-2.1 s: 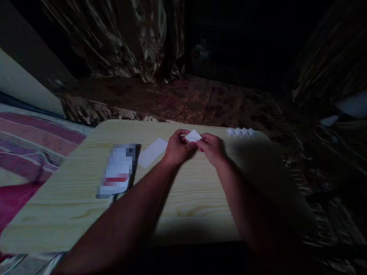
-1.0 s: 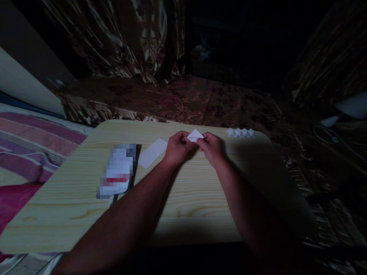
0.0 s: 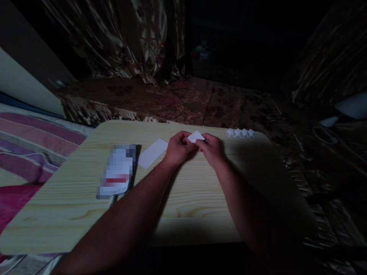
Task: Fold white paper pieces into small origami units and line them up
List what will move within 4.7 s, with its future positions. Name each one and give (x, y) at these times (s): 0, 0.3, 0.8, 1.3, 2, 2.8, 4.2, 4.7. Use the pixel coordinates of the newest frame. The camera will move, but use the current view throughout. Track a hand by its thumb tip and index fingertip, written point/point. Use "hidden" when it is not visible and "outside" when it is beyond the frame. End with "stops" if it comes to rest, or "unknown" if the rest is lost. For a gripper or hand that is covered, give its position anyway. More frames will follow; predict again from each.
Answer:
left hand: (198, 145)/(193, 139) (196, 143)/(191, 138) (198, 144)/(193, 147) (197, 144)/(194, 146) (198, 145)/(194, 147) (198, 145)/(195, 147) (197, 144)/(195, 145) (198, 147)/(195, 148)

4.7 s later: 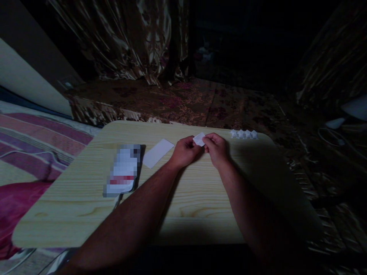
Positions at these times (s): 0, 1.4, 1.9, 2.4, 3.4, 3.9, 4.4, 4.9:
small folded white paper: (200, 139) (195, 144) (195, 147) (195, 149) (198, 147) stops
left hand: (201, 147)/(198, 149) (195, 141)/(194, 135) (195, 141)/(195, 138) (196, 142)/(196, 140) (199, 147)/(197, 138) stops
right hand: (203, 138)/(204, 140) (199, 145)/(198, 138) (198, 146)/(198, 143) (198, 146)/(199, 146) (200, 143)/(202, 143) stops

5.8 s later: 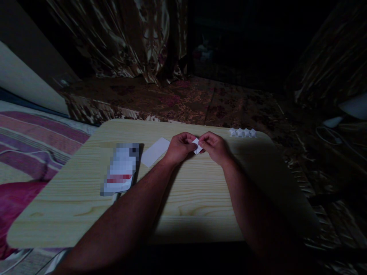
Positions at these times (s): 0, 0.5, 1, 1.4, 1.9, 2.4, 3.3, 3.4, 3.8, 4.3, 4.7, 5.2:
left hand: (198, 146)/(196, 140) (198, 146)/(196, 140) (199, 146)/(196, 140) (199, 144)/(197, 140) (199, 142)/(196, 140) (199, 142)/(196, 141) (197, 138)/(195, 139) stops

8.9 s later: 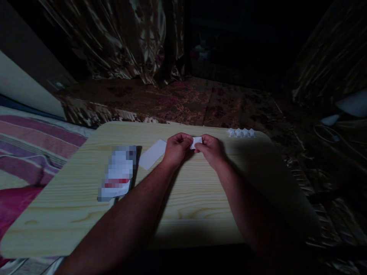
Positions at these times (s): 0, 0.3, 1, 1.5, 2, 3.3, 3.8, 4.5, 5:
small folded white paper: (196, 142) (196, 144) (197, 146) (196, 146) (197, 139) (191, 136) stops
right hand: (195, 145)/(195, 142) (197, 142)/(196, 142) (198, 142)/(197, 141) (197, 142)/(197, 142) (194, 144)/(196, 143) (199, 139)/(202, 139) (197, 140)/(202, 139) (198, 141)/(198, 140) (198, 141)/(196, 142)

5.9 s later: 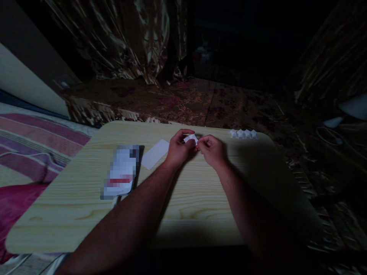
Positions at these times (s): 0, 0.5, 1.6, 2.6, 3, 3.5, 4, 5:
small folded white paper: (191, 139) (195, 144) (197, 146) (197, 146) (198, 146) (198, 145) (194, 142) (193, 137)
left hand: (196, 141)/(193, 133) (198, 144)/(195, 134) (197, 142)/(194, 140) (199, 145)/(197, 140) (200, 145)/(193, 138) (200, 146)/(193, 138) (197, 145)/(191, 136) (198, 141)/(197, 141)

